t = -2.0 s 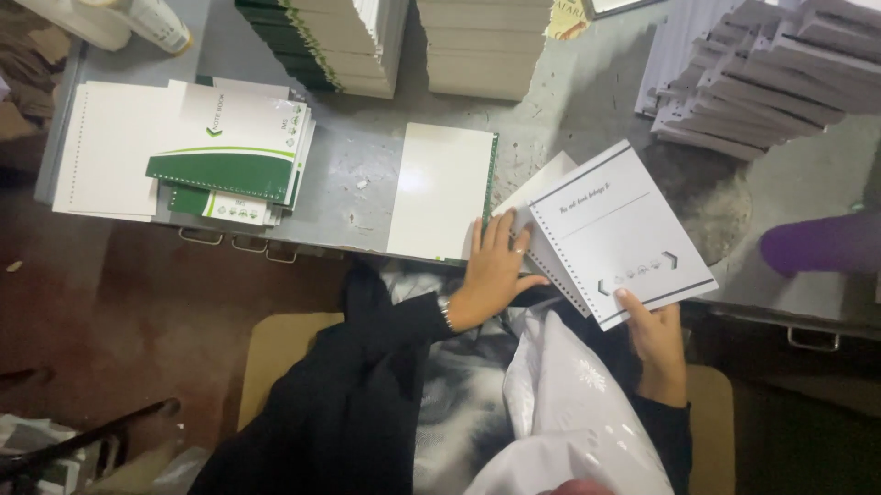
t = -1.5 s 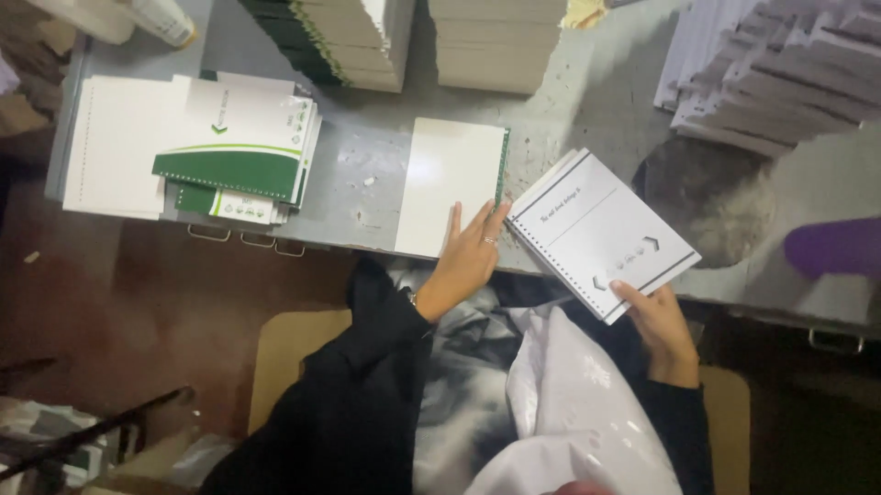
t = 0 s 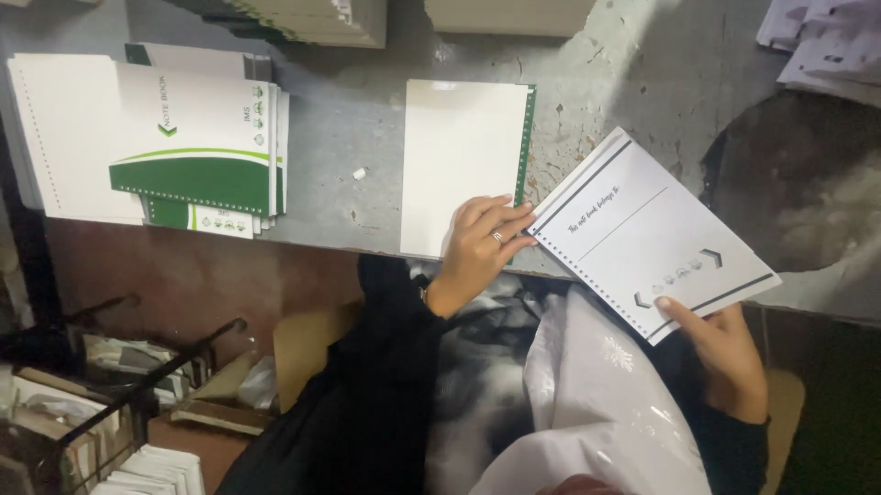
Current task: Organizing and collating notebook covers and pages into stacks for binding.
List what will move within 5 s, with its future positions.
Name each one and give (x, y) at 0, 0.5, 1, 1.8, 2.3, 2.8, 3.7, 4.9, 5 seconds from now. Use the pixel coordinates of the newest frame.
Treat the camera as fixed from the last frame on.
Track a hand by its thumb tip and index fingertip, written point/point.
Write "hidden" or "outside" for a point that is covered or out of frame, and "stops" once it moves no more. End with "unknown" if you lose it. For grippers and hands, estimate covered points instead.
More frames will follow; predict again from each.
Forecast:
punched page block with printed title page: (652, 237) (650, 223) (651, 221) (652, 223) (654, 234) (651, 252) (690, 290) (749, 468) (749, 468)
green and white notebook cover: (467, 165) (467, 165) (467, 165) (467, 165) (467, 165) (467, 165) (467, 165) (461, 178) (453, 190)
left hand: (535, 242)/(534, 216) (537, 239)/(534, 214) (536, 239)/(535, 216) (540, 245)/(535, 215) (540, 240)/(543, 220) (539, 241)/(543, 220) (543, 240)/(548, 222) (453, 283)/(445, 202) (424, 276)/(439, 230)
right hand: (663, 306)/(670, 277) (666, 310)/(676, 278) (663, 306)/(671, 276) (664, 306)/(669, 278) (663, 305)/(664, 282) (665, 301)/(667, 280) (672, 318)/(677, 308) (523, 337)/(511, 323) (507, 333)/(496, 321)

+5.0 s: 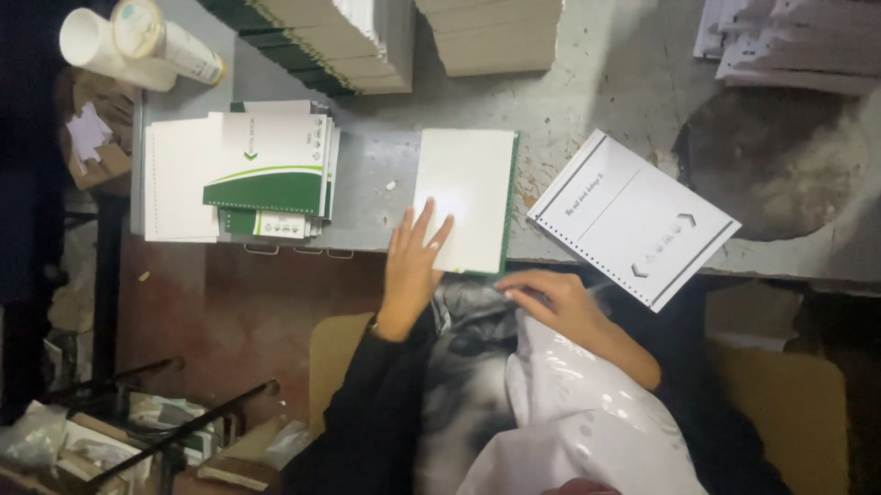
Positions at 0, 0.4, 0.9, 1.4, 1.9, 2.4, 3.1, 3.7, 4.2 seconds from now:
green and white notebook cover: (465, 201) (475, 197) (587, 261) (571, 173) (711, 218) (633, 222) (634, 228) stops
left hand: (442, 266)/(451, 219) (431, 274)/(452, 270) (483, 178)/(537, 178) (482, 187)/(485, 170) (535, 272)/(553, 222) (565, 219)/(551, 190) (567, 225)/(544, 196) (565, 224)/(543, 199) (562, 229)/(539, 201)
right hand: (510, 292)/(500, 283) (557, 245)/(544, 218) (638, 271)/(656, 271) (583, 291)/(601, 240) (723, 264)/(737, 237) (691, 279)/(733, 246) (672, 286)/(721, 264) (680, 283)/(717, 273) (665, 295)/(681, 283)

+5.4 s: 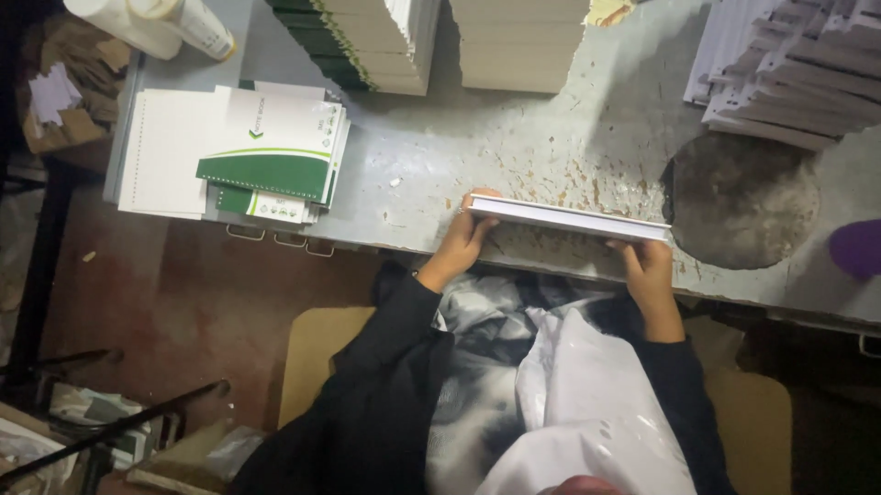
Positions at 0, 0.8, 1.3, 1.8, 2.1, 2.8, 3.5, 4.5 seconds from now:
green and white notebook cover: (567, 230) (571, 230) (566, 229) (563, 197) (446, 200) (341, 248) (340, 248) (276, 138)
left hand: (501, 215)/(496, 199) (494, 223)/(487, 188) (505, 221)/(490, 187) (479, 215)/(468, 187) (371, 223)/(369, 203) (292, 282)/(287, 264) (323, 281)/(314, 265) (201, 188)/(215, 188)
right hand: (621, 241)/(622, 230) (617, 241)/(626, 240) (613, 238)/(622, 229) (600, 241)/(632, 250) (494, 246)/(504, 230) (393, 277)/(398, 257) (385, 269)/(388, 251) (311, 135)/(325, 127)

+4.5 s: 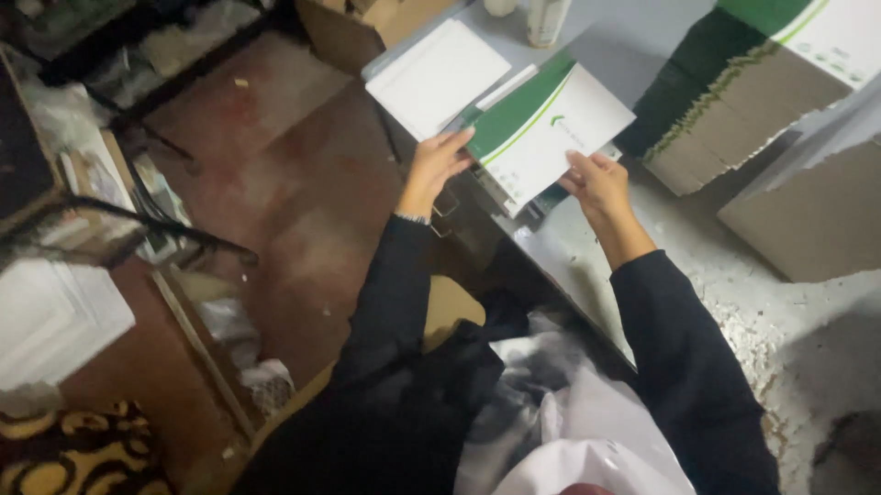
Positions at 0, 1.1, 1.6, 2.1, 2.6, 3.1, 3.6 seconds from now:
green and white notebook cover: (548, 133) (539, 143) (533, 143) (544, 138) stops
green and white notebook cover: hidden hidden hidden outside outside (661, 264) (694, 316)
white punched back cover: hidden hidden outside outside outside outside (816, 411)
left hand: (474, 125)/(468, 130) (476, 138)/(465, 135) (472, 137)/(463, 137) (506, 138)/(500, 117) (687, 282)/(720, 289) (562, 285)/(566, 267) (638, 352)/(625, 350)
right hand: (569, 151)/(574, 152) (562, 166)/(576, 179) (639, 155)/(650, 166) (862, 120)/(845, 113) (866, 380)/outside outside (764, 454)/(753, 451)

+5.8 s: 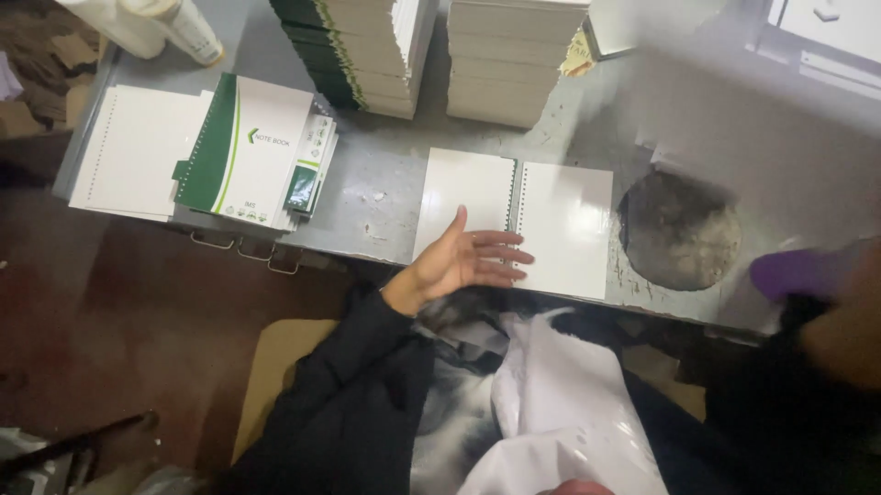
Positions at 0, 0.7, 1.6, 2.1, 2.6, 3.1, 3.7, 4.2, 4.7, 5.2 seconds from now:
green and white notebook cover: (465, 206) (465, 206) (465, 206) (465, 206) (465, 206) (465, 206) (465, 206) (465, 206) (465, 206) (445, 223)
white punched back cover: (564, 228) (564, 228) (564, 228) (564, 228) (564, 228) (564, 228) (564, 228) (564, 228) (560, 218) (628, 222)
punched page block with printed title page: hidden (540, 230) (581, 266) (585, 261) (592, 259) (586, 267) (585, 259) (614, 265) (649, 262) (645, 244)
left hand: (460, 207)/(521, 240) (479, 215)/(484, 202) (546, 229)/(559, 196) (540, 227)/(548, 208) (546, 223)/(558, 210) (539, 223)/(553, 207) (537, 228)/(551, 211) (547, 226)/(551, 206) (533, 283)/(543, 239) (539, 243)/(523, 201)

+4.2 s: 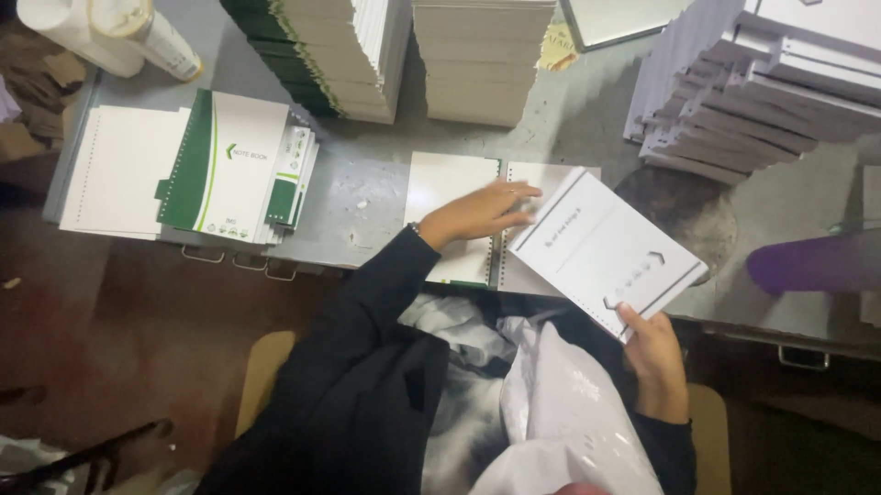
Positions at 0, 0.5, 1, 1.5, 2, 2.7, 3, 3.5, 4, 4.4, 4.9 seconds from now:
green and white notebook cover: (452, 206) (452, 206) (427, 219) (429, 212) stops
white punched back cover: (534, 206) (549, 209) (589, 223) (589, 223) (589, 223) (589, 223) (589, 223) (589, 223) (589, 223) hidden hidden
punched page block with printed title page: (608, 253) (644, 249) (639, 232) (584, 228) (584, 241) (579, 234) (578, 236) (596, 215) (580, 224) stops
left hand: (535, 217)/(540, 195) (526, 274)/(535, 229) (527, 234)/(510, 191) (532, 194)/(539, 179) (534, 204)/(543, 183) (528, 197)/(536, 188) (523, 199)/(532, 183) (520, 196)/(522, 185) (517, 207)/(517, 189) stops
right hand: (618, 298)/(620, 285) (649, 304)/(657, 288) (644, 270)/(645, 279) (608, 265)/(614, 251) (621, 270)/(630, 249) (618, 276)/(613, 274) (619, 271)/(616, 271) (614, 267)/(627, 254) (603, 263)/(621, 259) stops

